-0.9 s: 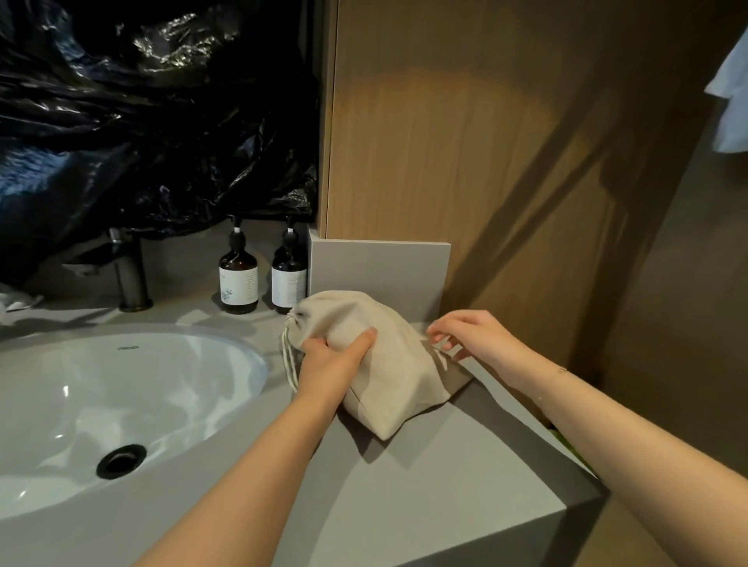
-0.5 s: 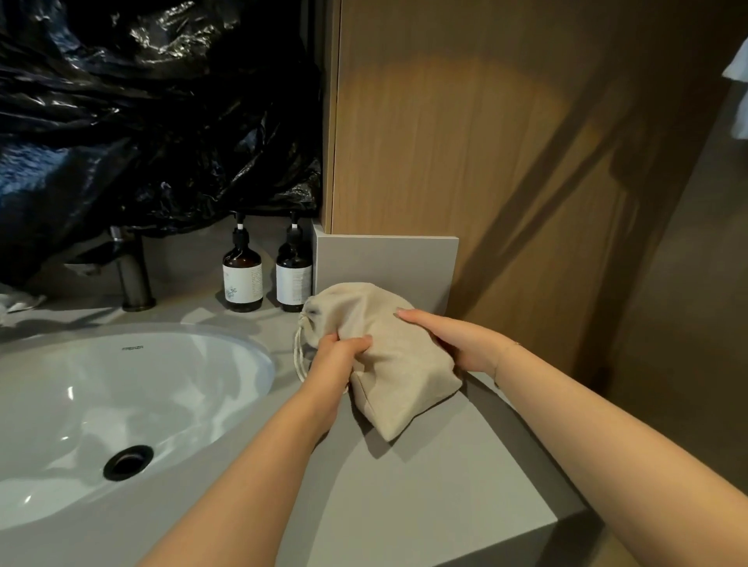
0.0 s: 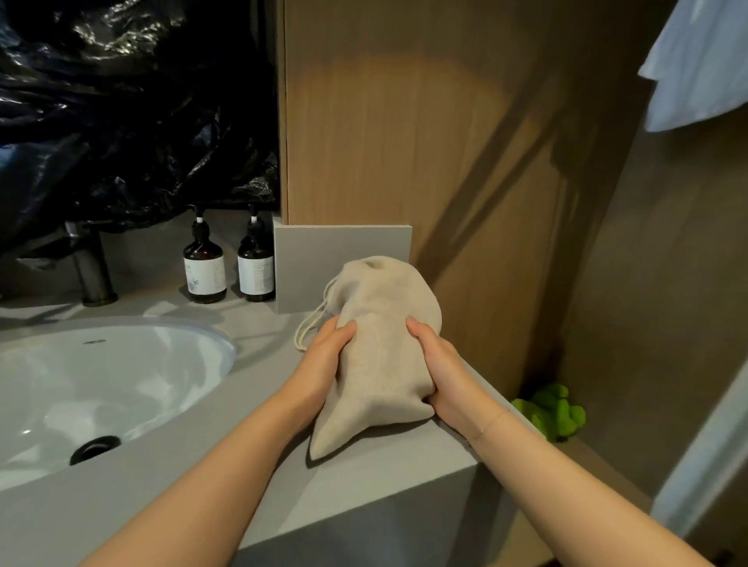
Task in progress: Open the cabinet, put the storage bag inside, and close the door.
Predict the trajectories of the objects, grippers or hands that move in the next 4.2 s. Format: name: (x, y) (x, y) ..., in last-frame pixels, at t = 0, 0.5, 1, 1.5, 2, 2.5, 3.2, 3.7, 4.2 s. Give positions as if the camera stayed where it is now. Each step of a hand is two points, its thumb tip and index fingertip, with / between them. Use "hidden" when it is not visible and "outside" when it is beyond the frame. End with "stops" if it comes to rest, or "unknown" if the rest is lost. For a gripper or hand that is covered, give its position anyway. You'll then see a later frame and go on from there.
beige drawstring storage bag: (379, 348) (571, 436) outside outside outside outside outside outside outside
left hand: (358, 318)/(366, 311) (467, 367)/(470, 354) (681, 460)/(660, 430) (646, 555)/(634, 526) (540, 563)/(537, 545) (517, 554)/(514, 538) stops
right hand: (407, 315)/(395, 325) (568, 366)/(551, 364) outside outside outside outside outside outside outside

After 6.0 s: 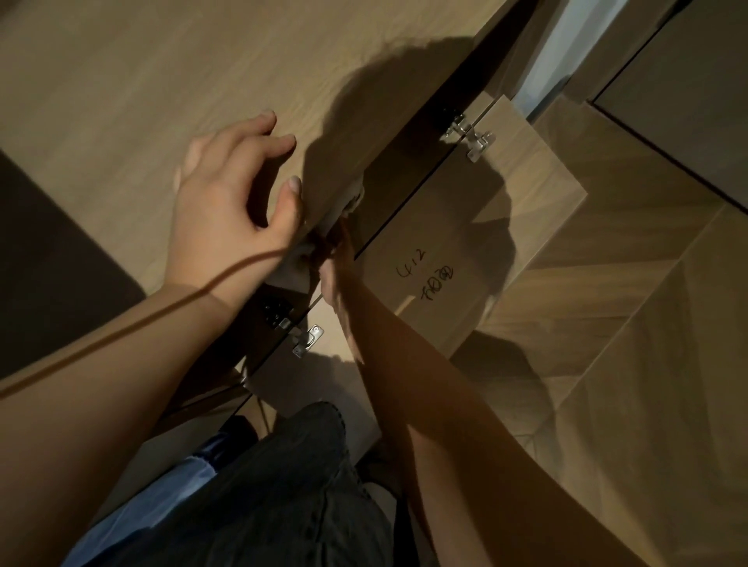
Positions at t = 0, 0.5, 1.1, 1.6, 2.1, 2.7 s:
beige drawstring storage bag: (318, 234) (315, 249) (315, 249) (315, 249) hidden hidden
wooden flip-down cabinet door: (418, 281) (418, 281) (419, 298) (438, 302) (398, 223) (368, 212)
right hand: (322, 225)/(329, 219) (474, 306)/(479, 302) (480, 323)/(480, 337) (487, 307)/(484, 302) (379, 283)/(425, 229) (334, 246)/(369, 198)

